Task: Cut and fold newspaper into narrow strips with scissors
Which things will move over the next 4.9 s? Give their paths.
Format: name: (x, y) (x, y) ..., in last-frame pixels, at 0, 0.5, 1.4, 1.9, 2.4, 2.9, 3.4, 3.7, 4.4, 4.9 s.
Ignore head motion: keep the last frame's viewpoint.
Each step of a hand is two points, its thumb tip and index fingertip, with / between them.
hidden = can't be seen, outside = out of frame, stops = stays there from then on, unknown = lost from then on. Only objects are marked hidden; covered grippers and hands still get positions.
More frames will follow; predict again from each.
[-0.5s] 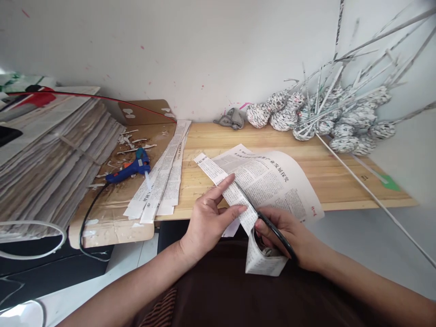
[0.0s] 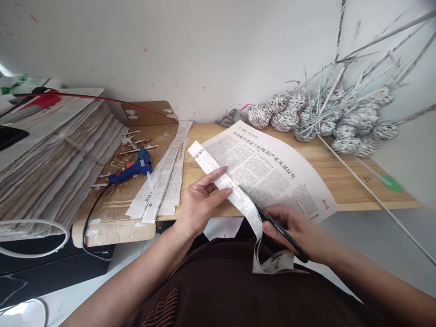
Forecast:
black scissors: (266, 216) (264, 214) (262, 213) (262, 214) (260, 213) (258, 212) (257, 211) (256, 209) (257, 216) (254, 214)
newspaper sheet: (267, 173) (262, 172) (261, 175) (263, 175) (263, 178) (265, 182) (267, 182) (267, 184) stops
narrow folded newspaper strip: (253, 216) (253, 226) (255, 232) (255, 241) (263, 247) (262, 246) (267, 253) stops
left hand: (233, 191)/(226, 169) (237, 197)/(227, 169) (241, 202)/(232, 173) (235, 196)/(226, 168) (233, 193)/(225, 167) (232, 192)/(222, 165) (239, 198)/(225, 166) (239, 200)/(224, 166) (229, 189)/(222, 166) (231, 194)/(222, 167)
right hand: (255, 229)/(272, 234) (252, 217)/(268, 232) (249, 221)/(264, 231) (249, 224)/(269, 230) (247, 216)/(252, 229) (243, 214)/(251, 228) (243, 215)/(249, 227) (243, 211)/(248, 227) (243, 224)/(254, 232) (240, 221)/(248, 231)

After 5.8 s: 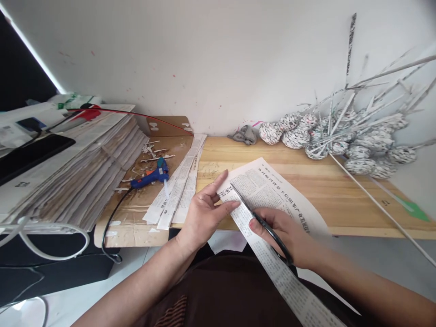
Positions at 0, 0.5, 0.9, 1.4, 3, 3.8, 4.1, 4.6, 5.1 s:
black scissors: (259, 220) (243, 200) (230, 184) (227, 182) (227, 156) (293, 178) (305, 181) stops
newspaper sheet: (279, 200) (271, 187) (266, 184) (262, 184) (257, 189) (252, 161) stops
narrow folded newspaper strip: (279, 274) (259, 247) (247, 225) (240, 216) (243, 220) (256, 239) (256, 240) (250, 239) (250, 242)
left hand: (241, 203)/(227, 171) (229, 190)/(215, 160) (216, 173)/(197, 147) (209, 168)/(193, 160) (194, 172)/(186, 162) (204, 187)/(200, 178) (206, 188)/(202, 179) (201, 194)/(197, 183) (190, 195)/(185, 183)
right hand: (242, 225)/(262, 234) (229, 206)/(248, 211) (219, 190)/(238, 192) (215, 187)/(234, 188) (216, 167)/(232, 168) (294, 187)/(300, 187) (308, 186)/(312, 186) (221, 180)/(225, 177) (238, 220)/(237, 224)

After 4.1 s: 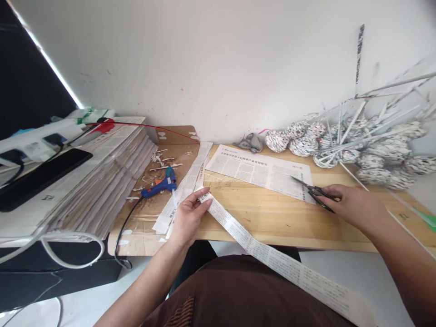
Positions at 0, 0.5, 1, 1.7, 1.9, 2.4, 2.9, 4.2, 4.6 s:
narrow folded newspaper strip: (264, 254) (258, 254) (258, 259) (233, 227) (231, 214) (218, 203) (230, 176) (238, 200) (237, 201)
left hand: (213, 199)/(209, 189) (208, 206)/(204, 194) (198, 209)/(193, 195) (185, 187)/(172, 175) (182, 180)/(168, 169) (176, 180)/(161, 171) (171, 149)/(180, 152) (251, 200)/(247, 198) (246, 196)/(240, 199)
right hand: (318, 197)/(322, 196) (228, 190)/(232, 186) (245, 231)/(244, 237) (269, 257)/(281, 262) (277, 242)/(288, 250) (285, 234)/(279, 222) (301, 216)/(299, 213) (262, 237)/(269, 258) (288, 219)/(292, 231)

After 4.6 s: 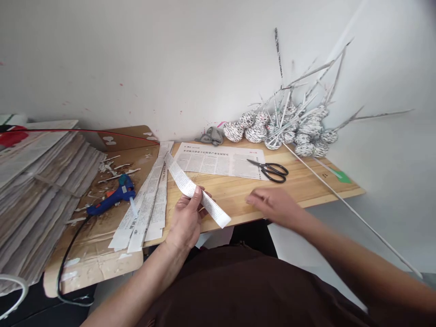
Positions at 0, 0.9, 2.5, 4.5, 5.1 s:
black scissors: (267, 169) (241, 215) (219, 245) (222, 246) (223, 244)
narrow folded newspaper strip: (198, 193) (176, 171) (180, 182) (182, 187) (185, 186)
left hand: (203, 185)/(202, 190) (165, 154)/(174, 161) (179, 170)/(186, 172) (186, 181)/(195, 185) (189, 182)/(193, 181)
right hand: (246, 198)/(252, 207) (235, 251)/(233, 237) (225, 251)/(210, 263) (218, 243)/(217, 267) (216, 243)/(227, 263)

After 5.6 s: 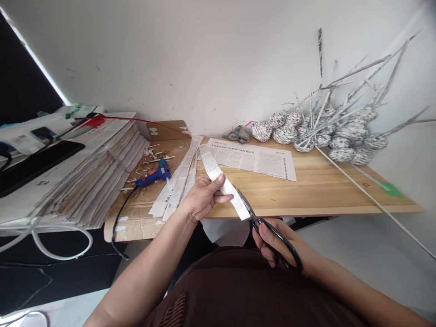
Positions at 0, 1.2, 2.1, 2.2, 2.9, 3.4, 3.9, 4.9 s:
black scissors: (261, 227) (263, 221) (266, 219) (266, 219) (265, 222) (265, 223) (269, 225) (267, 222)
narrow folded newspaper strip: (221, 180) (231, 188) (239, 195) (244, 201) (249, 212) (246, 212) (250, 217) (250, 212)
left hand: (226, 175)/(226, 180) (237, 188)/(239, 190) (243, 192)/(244, 192) (244, 193)/(243, 193) (246, 195)/(245, 196) (238, 187)/(238, 189) (236, 187)/(235, 189) (241, 190)/(239, 190)
right hand: (254, 224)/(262, 247) (258, 214)/(256, 242) stops

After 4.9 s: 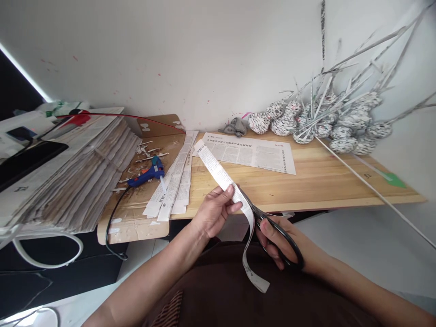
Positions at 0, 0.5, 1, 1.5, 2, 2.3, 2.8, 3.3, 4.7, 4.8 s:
narrow folded newspaper strip: (247, 210) (249, 213) (242, 209) (247, 218) (245, 221) (245, 226) (242, 227) (234, 236) (219, 240) (219, 239)
left hand: (237, 187)/(235, 187) (245, 196)/(242, 195) (235, 188)/(236, 188) (242, 197)/(239, 194) (235, 189)/(236, 192) (242, 196)/(239, 195) (230, 185)/(233, 187) (241, 196)/(239, 193) stops
right hand: (256, 219)/(267, 247) (261, 214)/(258, 245) (257, 222)/(267, 249) (264, 215)/(259, 249) (259, 221)/(263, 252) (265, 215)/(254, 251) (253, 222)/(266, 249) (259, 216)/(258, 248) (258, 216)/(256, 251) (255, 219)/(260, 250)

